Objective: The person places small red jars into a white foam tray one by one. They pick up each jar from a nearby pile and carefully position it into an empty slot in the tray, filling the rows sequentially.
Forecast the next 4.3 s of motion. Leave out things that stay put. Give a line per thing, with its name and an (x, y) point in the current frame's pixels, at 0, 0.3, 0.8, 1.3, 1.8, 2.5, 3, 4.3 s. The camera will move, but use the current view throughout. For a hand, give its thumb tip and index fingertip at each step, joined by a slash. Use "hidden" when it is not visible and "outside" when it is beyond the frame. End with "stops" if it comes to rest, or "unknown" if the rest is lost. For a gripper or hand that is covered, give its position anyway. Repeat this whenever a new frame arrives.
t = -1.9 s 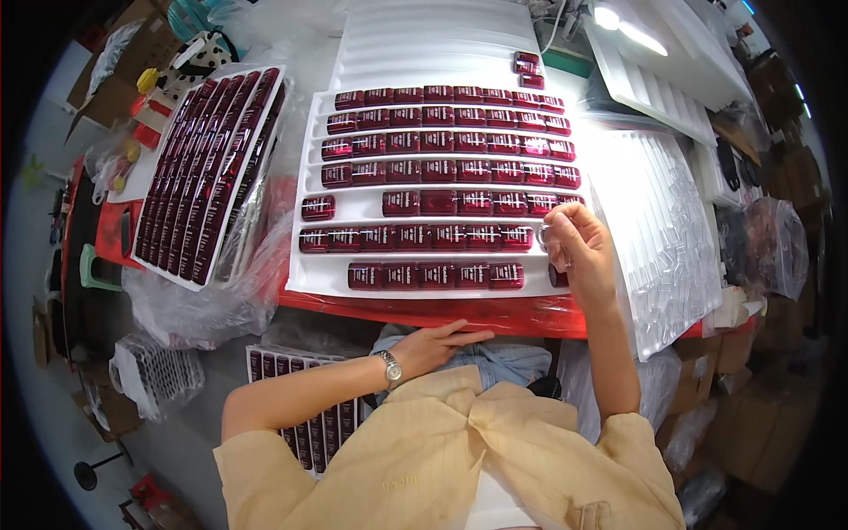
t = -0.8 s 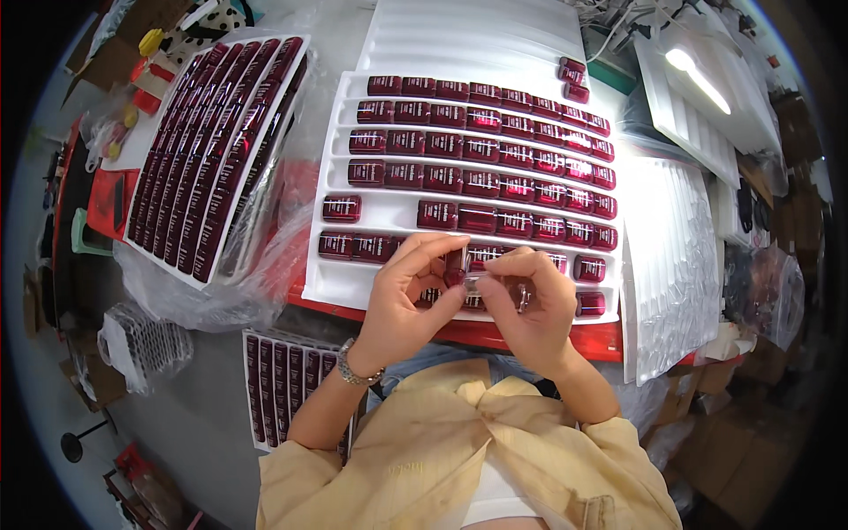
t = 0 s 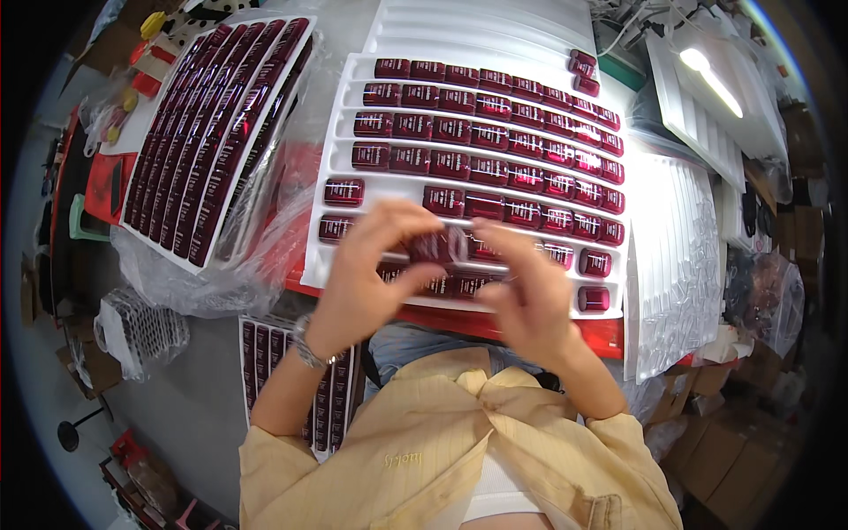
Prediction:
small red jar: (435, 246) (405, 199) stops
small red jar: (344, 192) (382, 214) (465, 266) (500, 292) (360, 190) (367, 192) stops
small red jar: (556, 256) (556, 256) (556, 256) (556, 256) (556, 256) (561, 258) (575, 264) (586, 263)
clear plastic insert: (588, 251) (605, 239) (532, 258) (506, 285) hidden hidden hidden hidden
clear plastic insert: hidden hidden hidden hidden hidden (684, 258) (589, 254) hidden
left hand: (434, 268)/(434, 222) (402, 223)/(412, 184) (468, 281)/(445, 232) (505, 319)/(492, 268) (366, 206)/(366, 170) (548, 270)/(561, 242) (554, 273)/(572, 250) (528, 281)/(542, 244)
right hand: (485, 271)/(498, 236) (622, 199)/(602, 203) (560, 239)/(529, 237) (519, 286)/(503, 236) (677, 277)/(689, 268) (678, 253)/(678, 236) (583, 265)/(580, 246) (620, 277)/(629, 251)

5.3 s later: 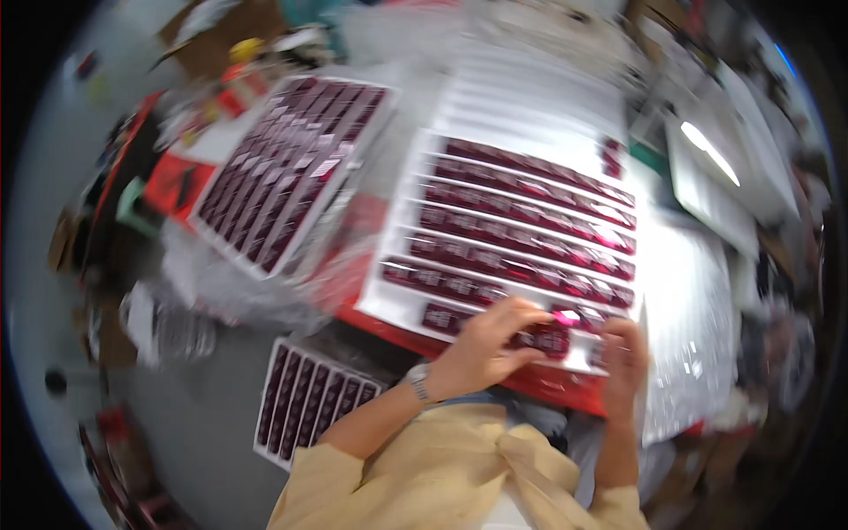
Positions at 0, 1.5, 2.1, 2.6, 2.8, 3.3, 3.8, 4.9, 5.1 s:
small red jar: hidden (509, 314) (455, 287) (498, 329) (484, 329) (473, 290) (469, 283) (434, 259) (484, 295)
clear plastic insert: hidden hidden hidden (518, 345) (504, 335) (490, 294) (488, 288) (445, 254) hidden
clear plastic insert: hidden hidden hidden hidden hidden hidden (543, 308) (553, 267) (555, 260)
left hand: (538, 360)/(549, 321) (497, 332)/(498, 300) (454, 302)/(461, 276) (492, 348)/(497, 312) (487, 353)/(493, 319) (472, 306)/(477, 280) (466, 300)/(470, 271) (446, 281)/(440, 250) (476, 311)/(487, 279)
right hand: (609, 334)/(601, 332) (552, 350)/(583, 289) (671, 374)/(677, 368) (519, 340)/(530, 334) (505, 335)/(530, 329) (581, 272)/(582, 273) (539, 296)/(546, 288) (491, 293)/(489, 284) (555, 273)/(565, 256)

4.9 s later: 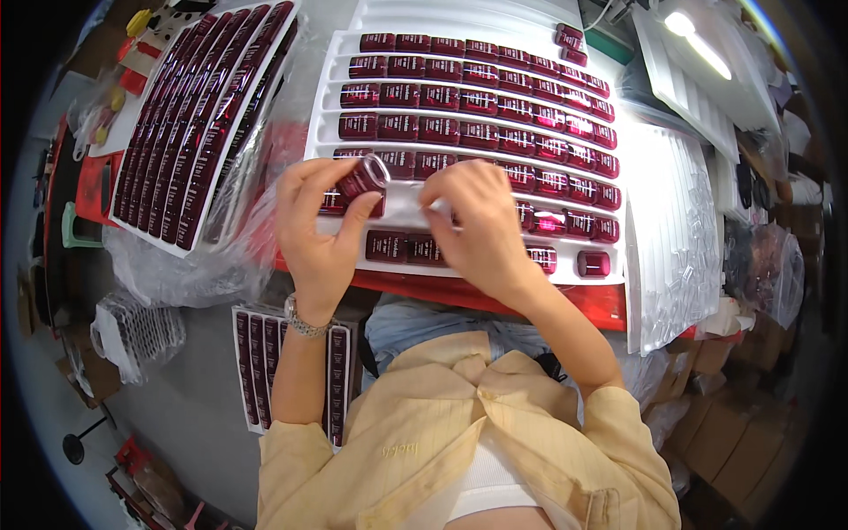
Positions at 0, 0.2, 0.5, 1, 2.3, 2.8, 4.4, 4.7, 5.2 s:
small red jar: (362, 178) (436, 209) stops
small red jar: (370, 205) (366, 205) (362, 204) (377, 207) (392, 203) stops
small red jar: (333, 201) (333, 201) hidden hidden (397, 243) (407, 245) (349, 201) stops
small red jar: (539, 260) (539, 260) (539, 260) (539, 260) (539, 260) (539, 260) (539, 260) (537, 255) (556, 264)
clear plastic insert: (517, 164) (518, 155) (473, 207) hidden hidden hidden hidden hidden hidden
left hand: (385, 202)/(368, 165) (430, 230)/(436, 189) (373, 223)/(371, 182) (376, 231)/(373, 196) (422, 264)/(405, 217) (421, 266)/(409, 224) (538, 274)/(547, 240) (520, 274)/(528, 245) (540, 278)/(549, 256)
right hand: (443, 205)/(439, 195) (519, 171)/(530, 149) (501, 216)/(494, 197) (601, 209)/(613, 186) (654, 185)/(654, 179) (563, 254)/(576, 217) (670, 294)/(676, 276) (624, 272)/(639, 248) (654, 300)/(666, 289)

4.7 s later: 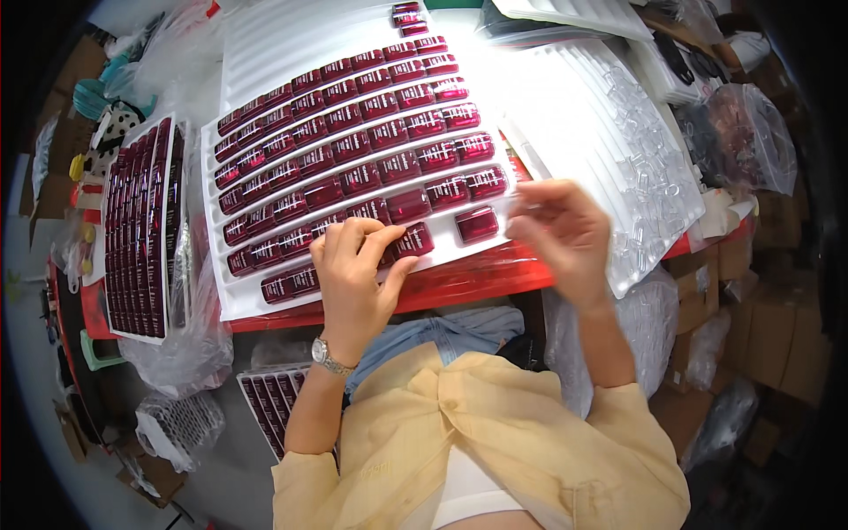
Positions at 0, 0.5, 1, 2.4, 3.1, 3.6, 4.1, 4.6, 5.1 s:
small red jar: (448, 192) (448, 192) (448, 192) (448, 192) (477, 208) (472, 218) hidden hidden hidden
small red jar: (413, 241) (440, 242) (443, 233) stops
small red jar: hidden hidden (396, 262) hidden hidden (404, 246) stops
left hand: (413, 266)/(400, 235) (439, 261)/(431, 236) (405, 287)/(390, 250) (430, 233)/(425, 208) (462, 235)/(450, 194) (459, 251)/(443, 208) (417, 264)/(397, 222) (382, 300)/(359, 262) (372, 280)/(357, 251)
right hand: (517, 218)/(521, 183) (607, 231)/(616, 212) (613, 211)/(601, 220) (634, 228)/(643, 217) (517, 219)/(517, 193) (508, 218)/(514, 217) (710, 128)/(691, 111) (547, 216)/(554, 212) (623, 218)/(641, 197)

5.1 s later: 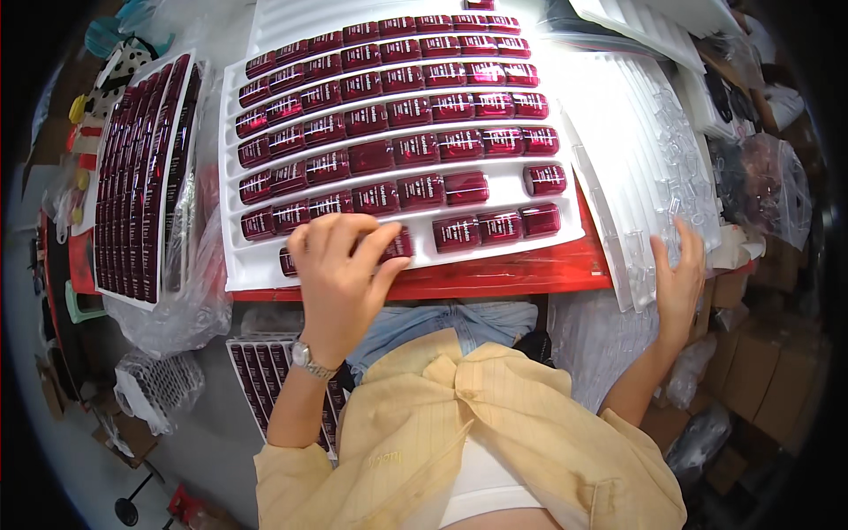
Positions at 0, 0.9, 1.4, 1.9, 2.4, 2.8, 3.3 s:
small red jar: (336, 255) (336, 255) (310, 254) (263, 221) stops
small red jar: (290, 261) (300, 262) (302, 260) (305, 259) (346, 271) (339, 263) (369, 249)
left hand: (406, 262)/(397, 230) (332, 276)/(318, 239) (325, 281)/(301, 243) (256, 244)/(244, 209) (363, 283)/(334, 253) (352, 280)/(328, 244) (245, 231)/(217, 208)
right hand: (655, 237)/(673, 220) (589, 229)/(588, 224) (560, 258)/(594, 203) (664, 256)/(669, 246) (466, 244)/(474, 232) (607, 258)/(624, 229) (639, 250)/(645, 241)

